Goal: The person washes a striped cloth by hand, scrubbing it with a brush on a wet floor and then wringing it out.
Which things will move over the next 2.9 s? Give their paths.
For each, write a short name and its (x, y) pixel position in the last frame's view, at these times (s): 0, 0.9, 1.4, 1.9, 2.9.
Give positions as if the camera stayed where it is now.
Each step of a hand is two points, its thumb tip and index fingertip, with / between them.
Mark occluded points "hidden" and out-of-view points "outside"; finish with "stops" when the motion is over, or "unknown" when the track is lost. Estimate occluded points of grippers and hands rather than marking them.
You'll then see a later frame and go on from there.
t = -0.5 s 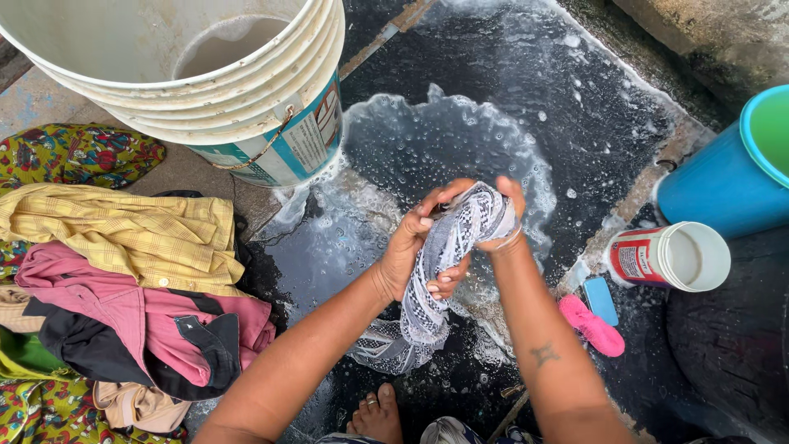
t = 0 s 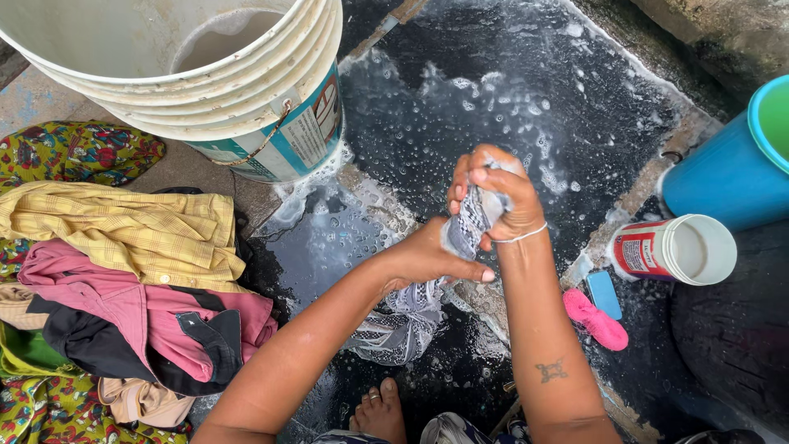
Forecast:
grey and white striped cloth: (446, 261) (352, 224) (335, 212) (443, 206) (470, 211)
left hand: (485, 275)/(480, 252) (378, 190)/(362, 182) (361, 308)/(359, 243) (446, 347)/(442, 326) (461, 276)/(441, 249)
right hand: (482, 173)/(480, 178) (379, 315)/(385, 274) (479, 134)/(517, 102) (460, 200)/(432, 202) (473, 239)/(483, 205)

